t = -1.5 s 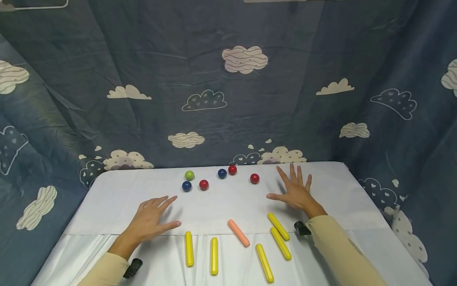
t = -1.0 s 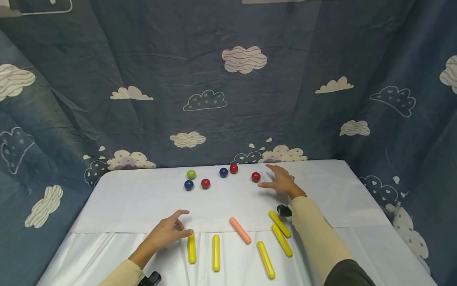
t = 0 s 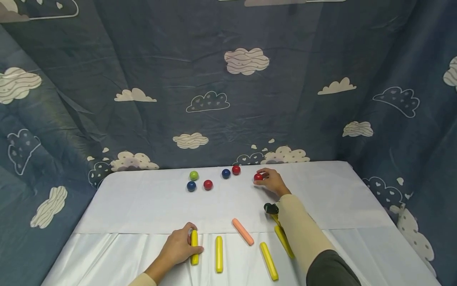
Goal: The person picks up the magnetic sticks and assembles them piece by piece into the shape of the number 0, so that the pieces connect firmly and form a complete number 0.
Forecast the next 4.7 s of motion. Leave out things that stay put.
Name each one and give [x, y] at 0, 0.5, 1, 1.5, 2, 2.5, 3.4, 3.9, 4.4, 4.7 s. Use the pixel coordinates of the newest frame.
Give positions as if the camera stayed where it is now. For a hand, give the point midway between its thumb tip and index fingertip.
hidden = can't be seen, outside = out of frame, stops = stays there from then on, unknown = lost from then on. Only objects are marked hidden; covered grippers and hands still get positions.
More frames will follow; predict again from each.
red ball: [258, 178] [259, 178] [259, 179] [259, 180] [260, 180] [255, 180] [249, 182] stops
yellow magnetic stick: [194, 247] [191, 244] [216, 204] [234, 187] stops
left hand: [208, 238] [204, 234] [224, 205] [242, 187] [243, 184] [242, 183] [242, 183] [239, 179] [223, 180] [219, 185]
right hand: [262, 176] [264, 177] [263, 177] [264, 177] [265, 178] [261, 179] [253, 180] stops

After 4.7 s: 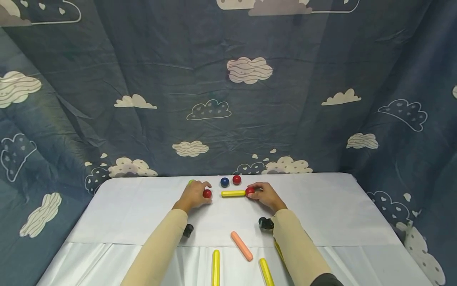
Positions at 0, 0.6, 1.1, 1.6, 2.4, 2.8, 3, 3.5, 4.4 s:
red ball: [207, 194] [208, 194] [214, 194] stops
left hand: [218, 194] [217, 193] [222, 194] [225, 195] [222, 203] [225, 234] [227, 247] [229, 257] [224, 251]

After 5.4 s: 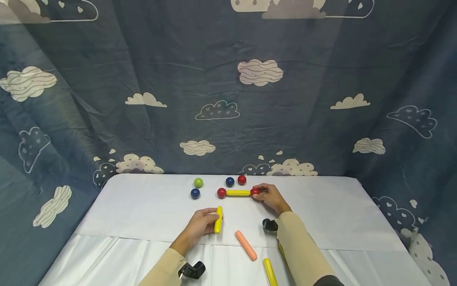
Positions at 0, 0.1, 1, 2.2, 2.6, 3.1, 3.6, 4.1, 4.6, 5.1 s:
yellow magnetic stick: [218, 219] [219, 216] [220, 207] stops
blue ball: [195, 194] [195, 194] [195, 194] [195, 194] [195, 194] [195, 194] [196, 194] [195, 196] [201, 211] [209, 225]
left hand: [225, 211] [225, 209] [227, 201] [216, 205] [201, 200] [200, 192] [204, 193] [204, 195] [212, 211] [220, 223]

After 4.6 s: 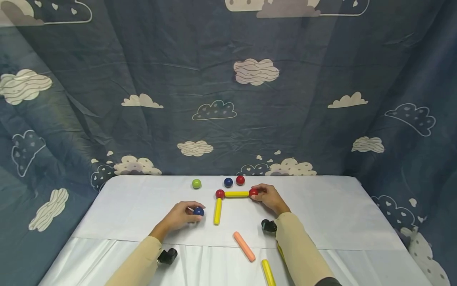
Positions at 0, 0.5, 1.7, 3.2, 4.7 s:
blue ball: [199, 212] [207, 226] [214, 228] stops
left hand: [210, 212] [218, 224] [225, 228] [226, 227] [254, 243]

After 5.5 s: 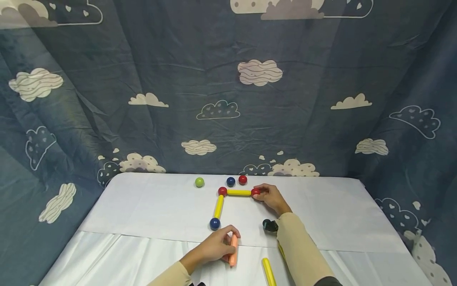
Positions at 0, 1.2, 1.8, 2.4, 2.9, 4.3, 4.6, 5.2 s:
salmon pink magnetic stick: [233, 250] [210, 245] stops
green ball: [200, 182] [200, 182] [200, 182] [200, 182] [200, 182] [199, 190] [198, 200] [199, 231]
left hand: [244, 243] [218, 239] [219, 240] [208, 214] [205, 186] [209, 188] [209, 200] [210, 229]

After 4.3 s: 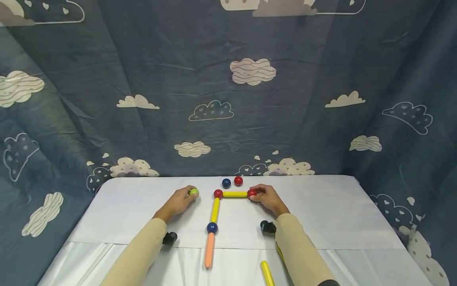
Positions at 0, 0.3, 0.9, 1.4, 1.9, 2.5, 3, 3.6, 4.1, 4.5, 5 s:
green ball: [194, 193] [193, 204] [195, 237] [192, 281] [200, 281] [203, 278] stops
left hand: [204, 191] [204, 203] [206, 233] [204, 276] [212, 275] [216, 273] stops
right hand: [257, 192] [256, 192] [256, 192] [256, 192] [256, 191] [257, 192] [256, 192] [256, 192] [256, 191] [260, 190] [279, 220]

